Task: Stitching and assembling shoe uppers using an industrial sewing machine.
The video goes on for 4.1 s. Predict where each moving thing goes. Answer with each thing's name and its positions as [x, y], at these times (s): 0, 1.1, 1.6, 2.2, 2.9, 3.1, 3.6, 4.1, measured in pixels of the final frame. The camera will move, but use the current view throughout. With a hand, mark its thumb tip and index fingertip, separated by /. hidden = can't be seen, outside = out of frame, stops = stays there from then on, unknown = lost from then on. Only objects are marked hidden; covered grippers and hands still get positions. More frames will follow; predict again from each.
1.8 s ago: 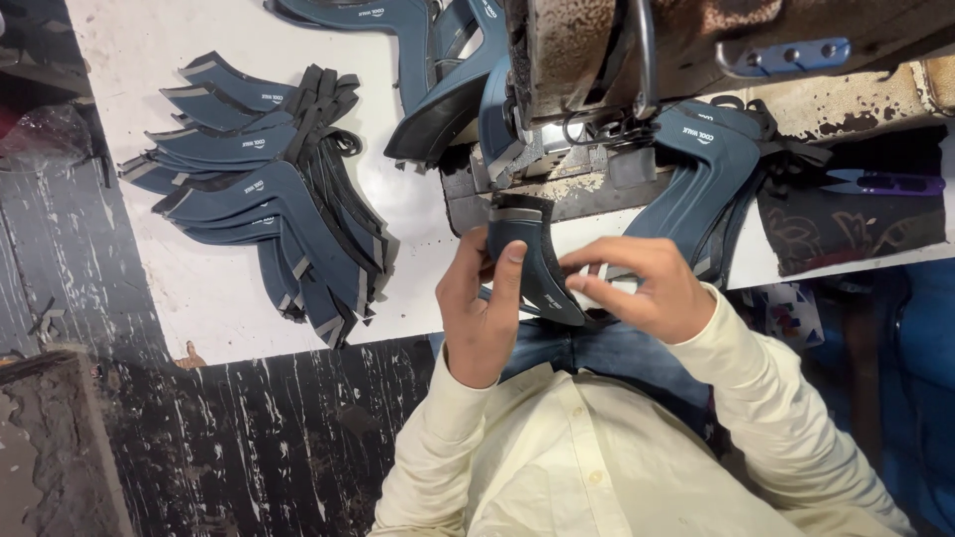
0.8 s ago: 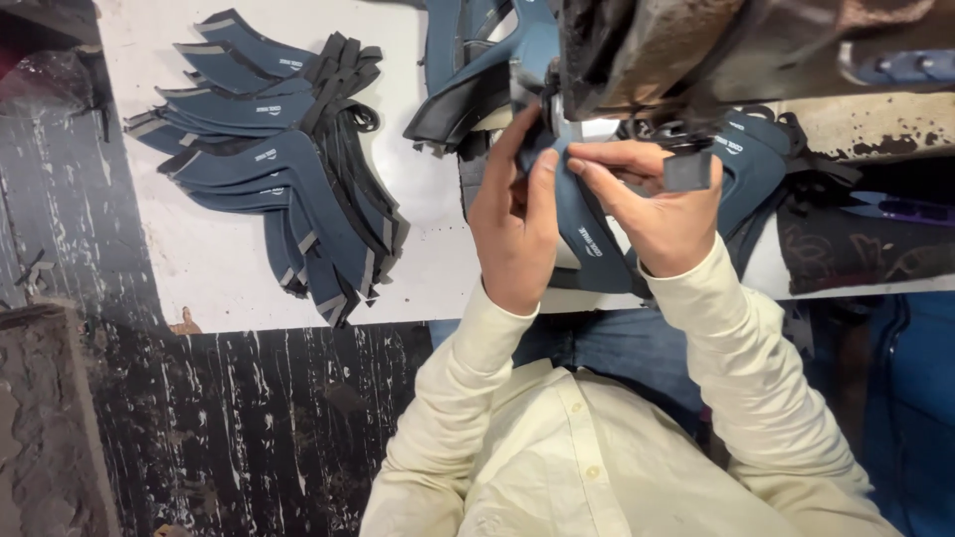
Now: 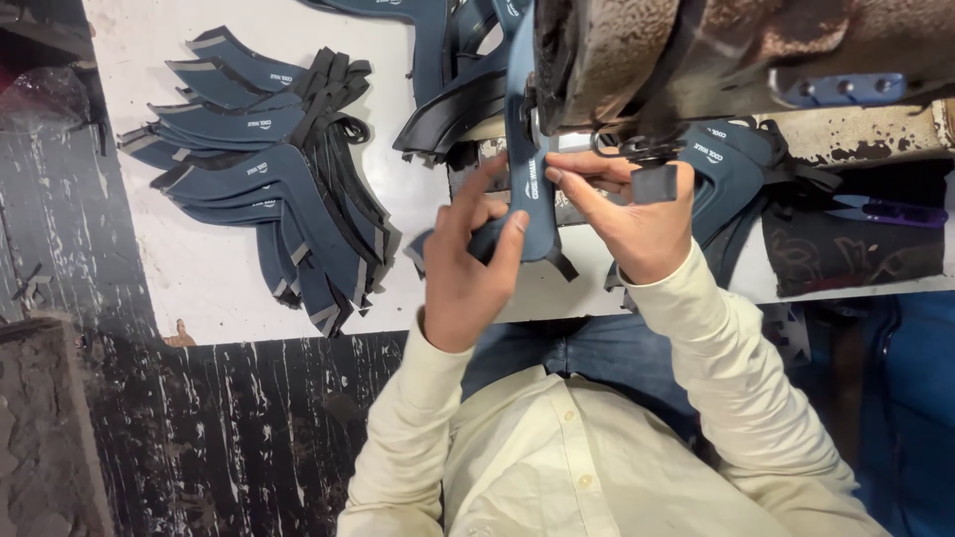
blue V-shaped shoe upper: [534, 201] [481, 85] [455, 66] [499, 40] [472, 127] [468, 117] [493, 18] outside
left hand: [521, 221]/[497, 156] [519, 141]/[519, 108] [508, 114]/[508, 84] [519, 134]/[532, 82] [526, 171]/[513, 136] [527, 163]/[513, 126] [535, 228]/[500, 166] [520, 153]/[506, 90]
right hand: [560, 178]/[557, 155] [679, 159]/[687, 132] unknown

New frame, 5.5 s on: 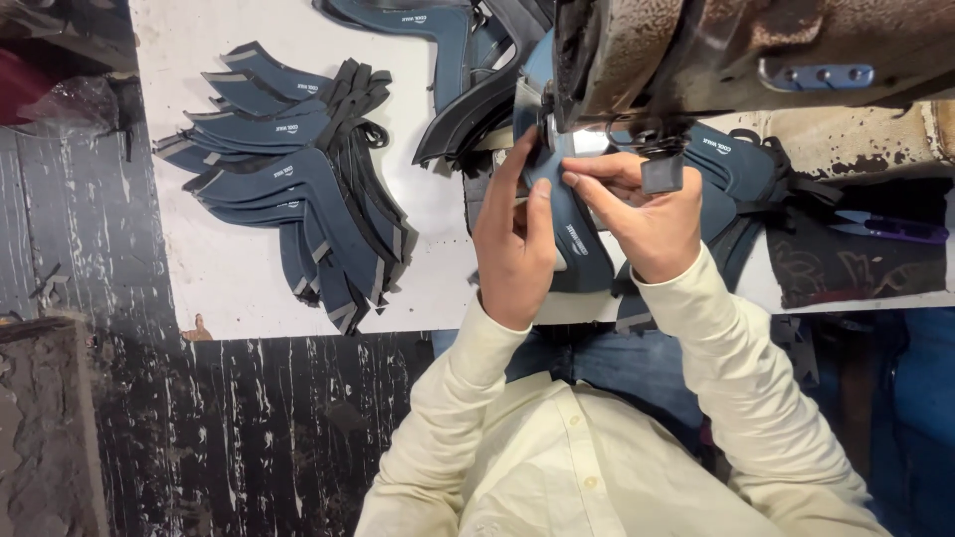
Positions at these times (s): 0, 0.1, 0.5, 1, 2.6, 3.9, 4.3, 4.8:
blue V-shaped shoe upper: [579, 248] [571, 244] [548, 205] [532, 124] [518, 111] [516, 88] [513, 81] [496, 79]
blue V-shaped shoe upper: [742, 164] [742, 164] [742, 164] [742, 164] [742, 164] [742, 164] [742, 164] [701, 178]
left hand: [540, 188]/[523, 136] [548, 210]/[516, 149] [535, 228]/[513, 164] [528, 149]/[517, 83] [534, 139]/[551, 94] [561, 254]/[517, 193] [536, 203]/[509, 144] [526, 153]/[515, 97]
right hand: [578, 179]/[574, 157] [576, 179]/[573, 158] [572, 184]/[569, 163] [567, 180]/[567, 162] [875, 223]/[892, 160] [572, 179]/[570, 163] [574, 181]/[570, 166] [672, 192]/[706, 134]

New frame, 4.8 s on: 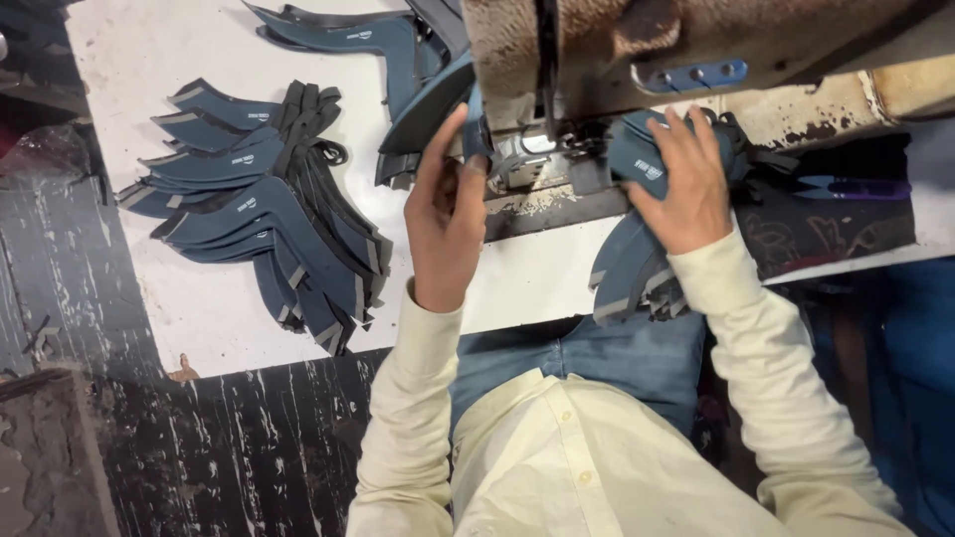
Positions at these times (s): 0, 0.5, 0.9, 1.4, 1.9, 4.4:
blue V-shaped shoe upper: [440, 98] [415, 132] [415, 132] [415, 132] [415, 132] hidden
blue V-shaped shoe upper: [654, 173] [555, 283] [533, 327] [522, 292] [503, 262] [530, 294]
left hand: [478, 167]/[462, 114] [505, 261]/[499, 230] [496, 266]/[466, 213] [489, 227]/[462, 181] [509, 282]/[467, 220] [511, 298]/[493, 239]
right hand: [631, 187]/[653, 129] [544, 303]/[552, 243] [564, 227]/[551, 203] [517, 208]/[513, 190] [519, 197]/[513, 180] unknown

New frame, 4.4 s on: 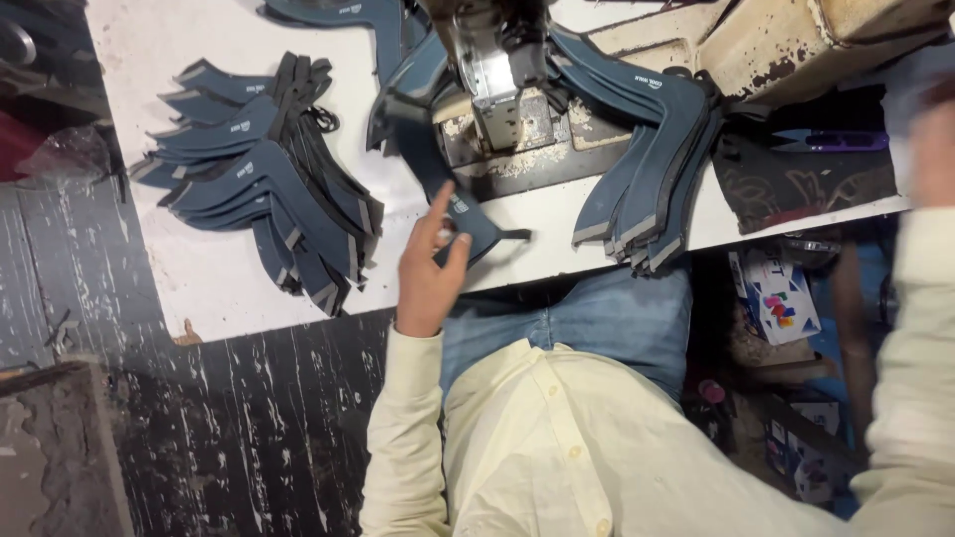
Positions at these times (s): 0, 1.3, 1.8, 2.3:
blue V-shaped shoe upper: [469, 221] [516, 245] stops
purple thread snips: [833, 140] [536, 308] [554, 244] [593, 208]
left hand: [465, 242]/[446, 185] [565, 326]/[583, 293] [552, 271]/[566, 237] [533, 217]/[532, 191]

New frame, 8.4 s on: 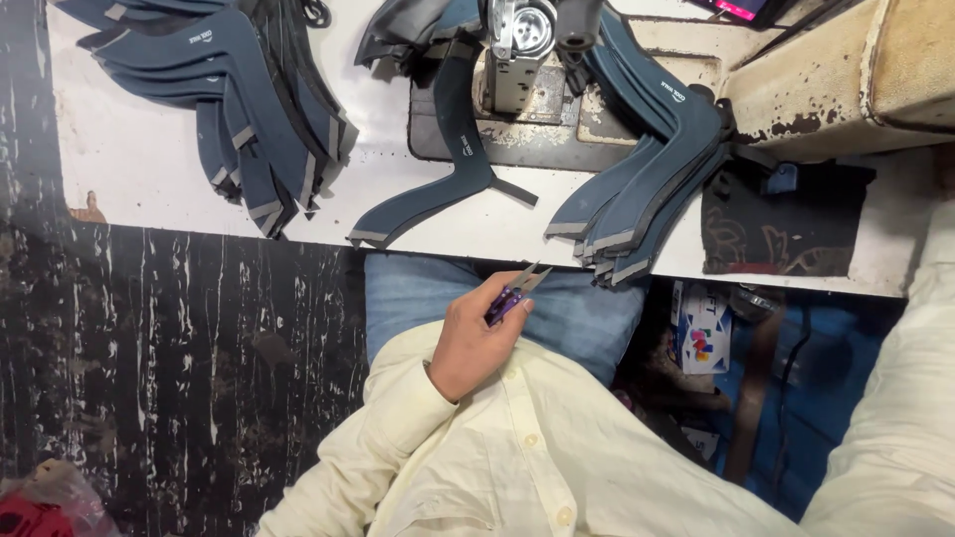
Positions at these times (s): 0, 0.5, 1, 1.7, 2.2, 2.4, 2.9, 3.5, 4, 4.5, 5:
purple thread snips: [512, 295] [515, 295] [517, 293] [538, 293] [508, 281] [495, 275] [474, 254] [412, 225] [401, 232] [466, 253] [320, 196]
small metal bobbin: hidden hidden hidden hidden hidden hidden [506, 259] [441, 224] [430, 228] [500, 246] [366, 203]
left hand: [527, 304]/[529, 277] [529, 306]/[531, 278] [530, 300]/[534, 278] [545, 301]/[554, 261] [507, 281]/[513, 252] [512, 277]/[523, 242] [511, 272]/[503, 248] [444, 229]/[437, 208] [440, 234]/[433, 220] [500, 255]/[492, 228] [369, 209]/[372, 195]

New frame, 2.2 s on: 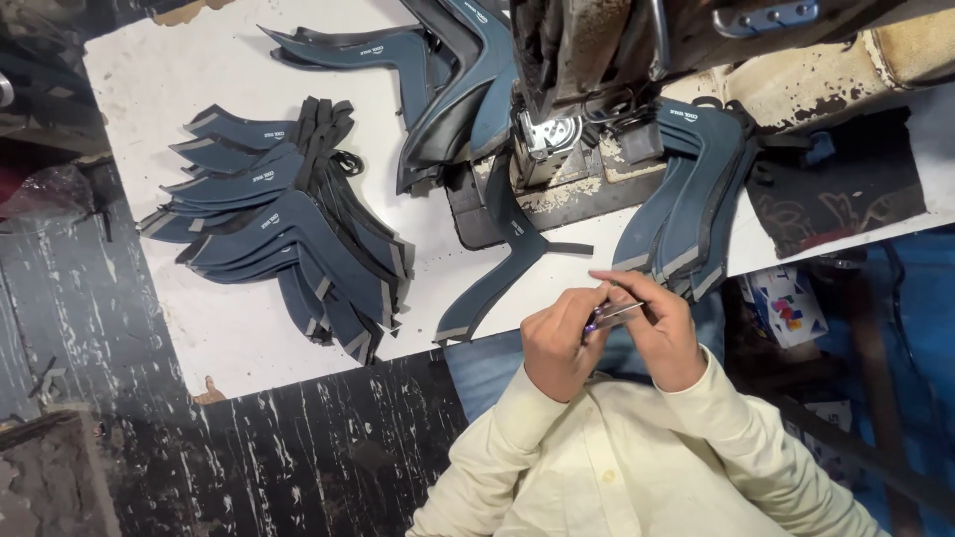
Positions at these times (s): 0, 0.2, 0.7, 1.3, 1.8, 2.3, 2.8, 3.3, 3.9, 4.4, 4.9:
purple thread snips: [606, 315] [593, 313] [562, 299] [500, 290] [494, 299] [561, 301] [411, 288] [546, 306] [501, 288] [530, 284] [560, 305]
small metal bobbin: hidden hidden [594, 295] [525, 281] [518, 288] [590, 286] [451, 282] [575, 290] [533, 265] [600, 258] [590, 259]
left hand: [602, 315]/[604, 288] [608, 310]/[611, 277] [602, 306]/[587, 286] [529, 285]/[517, 268] [530, 291]/[519, 280] [593, 294]/[579, 272] [455, 287]/[453, 273] [574, 301]/[567, 280] [543, 283]/[534, 258] [584, 286]/[586, 248] [576, 289]/[573, 239]
right hand: [619, 291]/[597, 278] [623, 291]/[604, 275] [665, 277]/[656, 299] [789, 230]/[757, 208] [744, 275]/[708, 261] [658, 290]/[645, 219] [780, 251]/[766, 236] [647, 311]/[625, 276] [778, 240]/[746, 216] [621, 266]/[608, 264] [599, 266]/[604, 263]

